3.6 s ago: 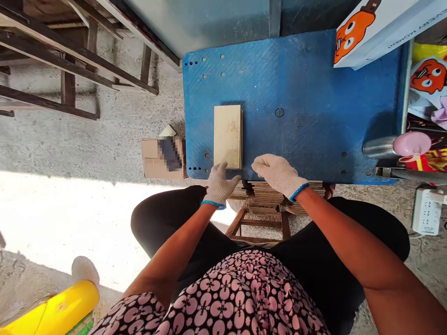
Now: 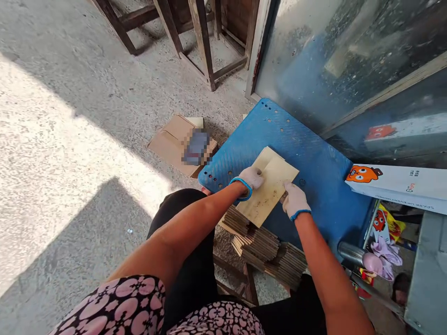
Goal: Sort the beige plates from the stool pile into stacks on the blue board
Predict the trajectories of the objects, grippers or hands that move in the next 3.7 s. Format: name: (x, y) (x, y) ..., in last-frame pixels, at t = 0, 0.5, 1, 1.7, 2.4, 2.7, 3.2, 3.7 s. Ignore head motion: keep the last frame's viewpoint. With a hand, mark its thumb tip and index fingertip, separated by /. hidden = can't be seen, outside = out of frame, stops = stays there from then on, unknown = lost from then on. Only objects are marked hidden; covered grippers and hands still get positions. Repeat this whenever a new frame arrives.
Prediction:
beige plate: (267, 187) (263, 179) (263, 175) stops
left hand: (261, 181)/(260, 177) (260, 171)/(259, 167) (259, 169)/(256, 165) (259, 174)/(256, 163) (254, 201)/(255, 189) (249, 207)/(253, 201) (248, 211)/(251, 203) (251, 204)/(252, 200)

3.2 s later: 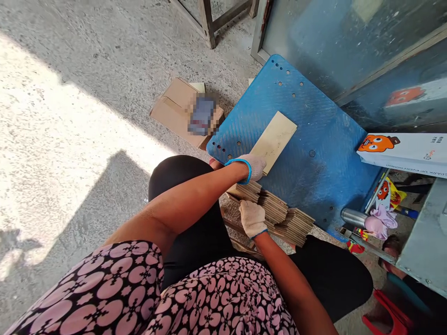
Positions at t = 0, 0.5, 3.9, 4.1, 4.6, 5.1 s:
beige plate: (241, 199) (242, 204) (273, 136) stops
left hand: (259, 179)/(261, 172) (262, 172)/(262, 168) (280, 146)/(273, 142) (281, 151)/(274, 146) (278, 154)/(272, 150) (275, 155)/(270, 152)
right hand: (243, 207)/(242, 207) (253, 207)/(251, 207) (249, 193)/(250, 187) (245, 206)/(246, 196) (243, 204)/(245, 201) (238, 206)/(236, 203)

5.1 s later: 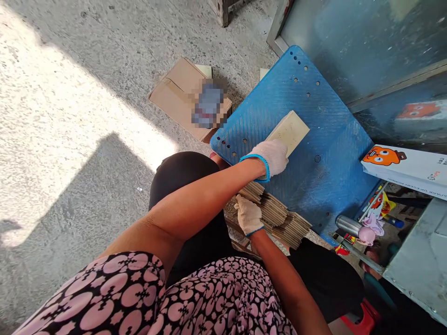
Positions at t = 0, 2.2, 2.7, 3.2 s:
beige plate: (239, 205) (282, 143) stops
right hand: (238, 205)/(235, 202) (291, 144)/(287, 146) (289, 146)/(287, 151) unknown

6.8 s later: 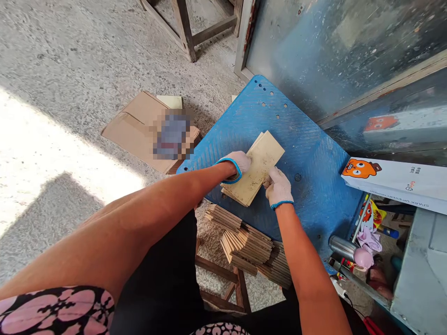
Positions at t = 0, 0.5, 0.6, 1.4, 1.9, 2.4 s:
right hand: (270, 167)/(273, 172) (280, 173)/(281, 174) (278, 176)/(278, 179) (263, 211)/(269, 200) (225, 242)/(230, 227) (224, 242)/(229, 228)

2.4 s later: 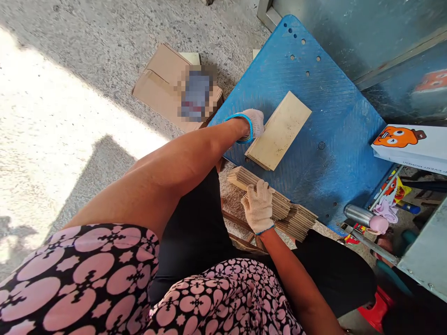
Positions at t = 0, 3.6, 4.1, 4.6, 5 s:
left hand: (263, 132)/(260, 125) (275, 117)/(268, 116) (270, 132)/(268, 133) (273, 134)/(268, 127) (290, 143)/(281, 128)
right hand: (245, 198)/(250, 187) (306, 121)/(301, 130) (284, 133)/(288, 137) (292, 139)/(291, 142) (251, 196)/(262, 182)

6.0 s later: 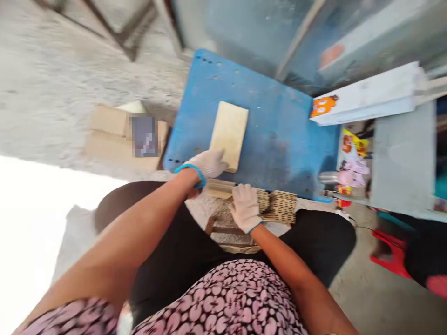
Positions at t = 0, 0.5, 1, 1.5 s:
left hand: (223, 164)/(219, 151) (224, 167)/(222, 155) (223, 169)/(222, 162) (223, 172)/(223, 167)
right hand: (229, 205)/(232, 190) (225, 204)/(229, 191) (224, 205)/(224, 193) (223, 212)/(218, 209)

